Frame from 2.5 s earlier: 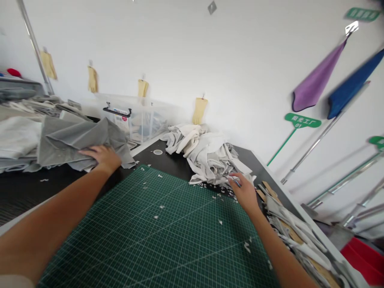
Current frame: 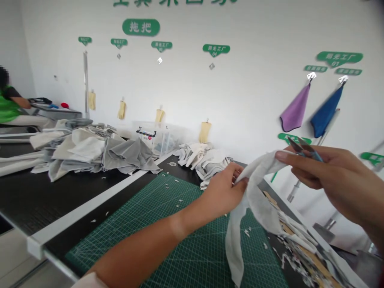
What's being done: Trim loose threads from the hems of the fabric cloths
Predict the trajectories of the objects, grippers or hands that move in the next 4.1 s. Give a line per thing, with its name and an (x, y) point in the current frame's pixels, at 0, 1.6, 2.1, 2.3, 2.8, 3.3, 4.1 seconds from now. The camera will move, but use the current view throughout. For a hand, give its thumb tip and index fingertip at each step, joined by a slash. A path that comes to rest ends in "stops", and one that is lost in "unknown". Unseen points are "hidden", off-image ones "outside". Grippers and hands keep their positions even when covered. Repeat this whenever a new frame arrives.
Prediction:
small thread snips: (305, 150) (365, 135) (300, 156) (285, 161) (241, 209) (246, 211) (241, 211)
light gray tapered cloth: (249, 192) (251, 173) (257, 187) (223, 209) (202, 247) (198, 249) (203, 256)
left hand: (253, 182)/(252, 176) (220, 133)/(221, 132) (211, 111)/(217, 115) (210, 150)/(210, 149) (199, 191)/(200, 186) (221, 215)/(217, 207) (222, 216)/(221, 209)
right hand: (280, 157)/(302, 174) (313, 146)/(341, 156) unknown

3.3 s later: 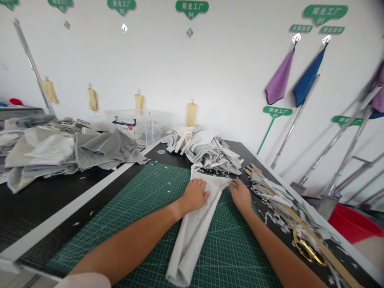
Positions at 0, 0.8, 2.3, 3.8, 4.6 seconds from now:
light gray tapered cloth: (193, 224) (198, 229) stops
left hand: (211, 192)/(207, 185) (212, 192)/(211, 186) (221, 184)/(222, 179) (225, 184)/(225, 182) (223, 179)/(223, 182)

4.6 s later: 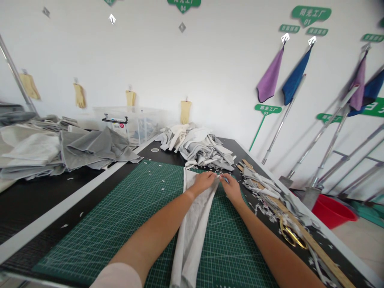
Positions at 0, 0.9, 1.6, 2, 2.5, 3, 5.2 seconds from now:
small thread snips: (225, 179) (225, 180) (224, 178) (225, 179) (225, 178) (225, 179) (217, 176)

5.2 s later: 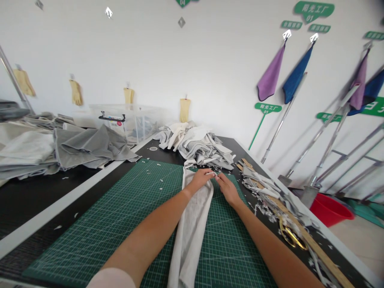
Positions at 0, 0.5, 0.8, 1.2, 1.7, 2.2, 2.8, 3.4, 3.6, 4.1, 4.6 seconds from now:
small thread snips: (217, 175) (218, 175) (218, 175) (221, 174) (219, 175) (219, 176) (220, 177) (224, 177) (224, 177) (229, 177) (225, 179)
left hand: (216, 173)/(216, 175) (215, 174)/(216, 175) (216, 174)/(216, 177) (216, 174)/(216, 176) (216, 174)/(217, 175) (216, 176)/(216, 177) (216, 176)/(216, 178) (217, 175)/(217, 176) (216, 174)/(216, 174) (195, 173)/(195, 170) (176, 174)/(177, 172)
right hand: (218, 177)/(217, 181) (219, 177)/(218, 183) (219, 177)/(219, 183) (222, 173)/(219, 179) (220, 175)/(219, 182) (219, 176)/(219, 183) (221, 175)/(220, 182) (219, 175)/(219, 179) (219, 177)/(220, 181) (226, 176)/(224, 177) (223, 177)/(222, 178)

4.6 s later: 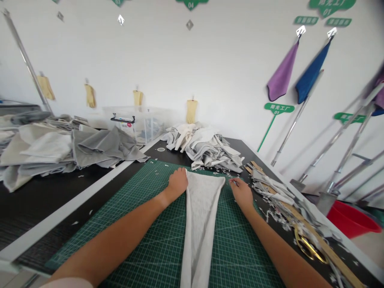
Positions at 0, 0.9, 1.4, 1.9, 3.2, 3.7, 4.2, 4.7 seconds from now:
small thread snips: (234, 182) (232, 182) (208, 176) hidden (206, 180) (205, 178) (203, 179) (201, 179)
left hand: (184, 176)/(185, 174) (189, 167)/(187, 176) (196, 173)/(195, 180) (199, 179)/(196, 184) (197, 174)/(197, 179) (198, 175)/(199, 178) stops
right hand: (232, 181)/(231, 181) (230, 182)/(230, 182) (206, 177)/(205, 177) unknown

